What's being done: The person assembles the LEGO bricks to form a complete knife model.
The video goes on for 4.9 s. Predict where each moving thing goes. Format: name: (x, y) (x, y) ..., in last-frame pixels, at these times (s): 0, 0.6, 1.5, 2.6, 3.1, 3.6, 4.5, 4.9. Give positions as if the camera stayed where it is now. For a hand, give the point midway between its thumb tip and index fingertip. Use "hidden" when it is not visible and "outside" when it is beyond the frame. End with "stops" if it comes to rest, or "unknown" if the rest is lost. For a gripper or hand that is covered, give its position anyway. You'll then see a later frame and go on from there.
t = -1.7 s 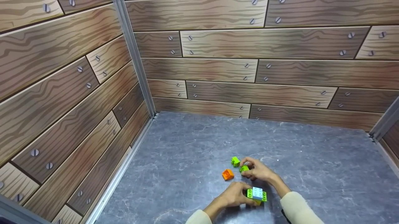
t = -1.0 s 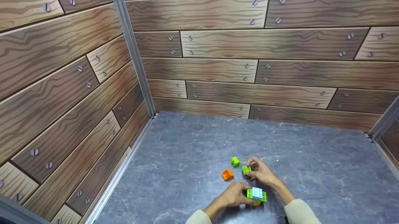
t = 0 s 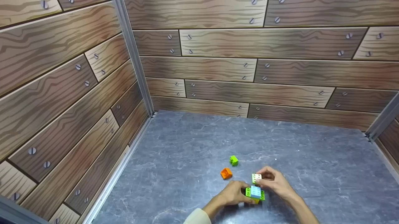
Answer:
lime green square LEGO brick: (256, 179) (257, 181) (257, 185) (257, 188) stops
right hand: (260, 178) (261, 179) (261, 184) (261, 188) (260, 189) (260, 189) (258, 190) (260, 193)

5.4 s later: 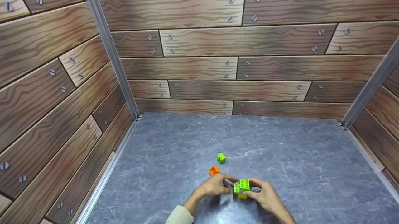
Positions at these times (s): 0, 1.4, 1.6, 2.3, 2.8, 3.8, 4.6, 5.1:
lime green square LEGO brick: (221, 158) (221, 157) (222, 157) (220, 156) (224, 158) (240, 172) (245, 182) (245, 183)
left hand: (240, 188) (229, 156) (230, 158) (228, 160) (232, 161) (247, 174) (253, 184) (254, 182)

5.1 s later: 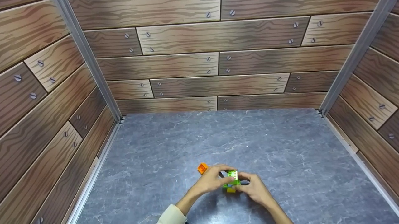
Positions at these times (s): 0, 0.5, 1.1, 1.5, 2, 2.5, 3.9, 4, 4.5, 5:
orange curved LEGO brick: (202, 168) (202, 168) (202, 168) (202, 168) (202, 168) hidden (205, 165) (205, 165) (208, 161) (211, 162)
left hand: (241, 175) (241, 175) (241, 176) (241, 176) (242, 177) (225, 162) (213, 166) (214, 165) (219, 163) (221, 165)

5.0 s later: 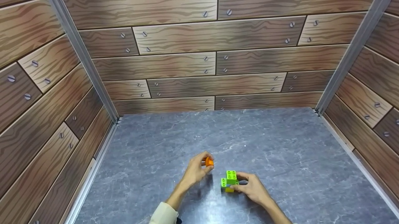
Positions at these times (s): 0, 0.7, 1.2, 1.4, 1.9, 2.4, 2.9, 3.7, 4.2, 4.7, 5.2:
orange curved LEGO brick: (209, 162) (215, 162) (226, 167) (228, 168) (230, 171) (231, 171) (232, 172) (232, 173) (232, 173) (231, 172) (231, 167)
left hand: (219, 165) (225, 163) (235, 169) (236, 170) (239, 172) (239, 171) (239, 171) (239, 173) (239, 175) (234, 169) (231, 175)
right hand: (235, 181) (234, 181) (234, 181) (234, 181) (234, 181) (234, 180) (234, 181) (234, 181) (234, 180) (236, 179) (236, 173)

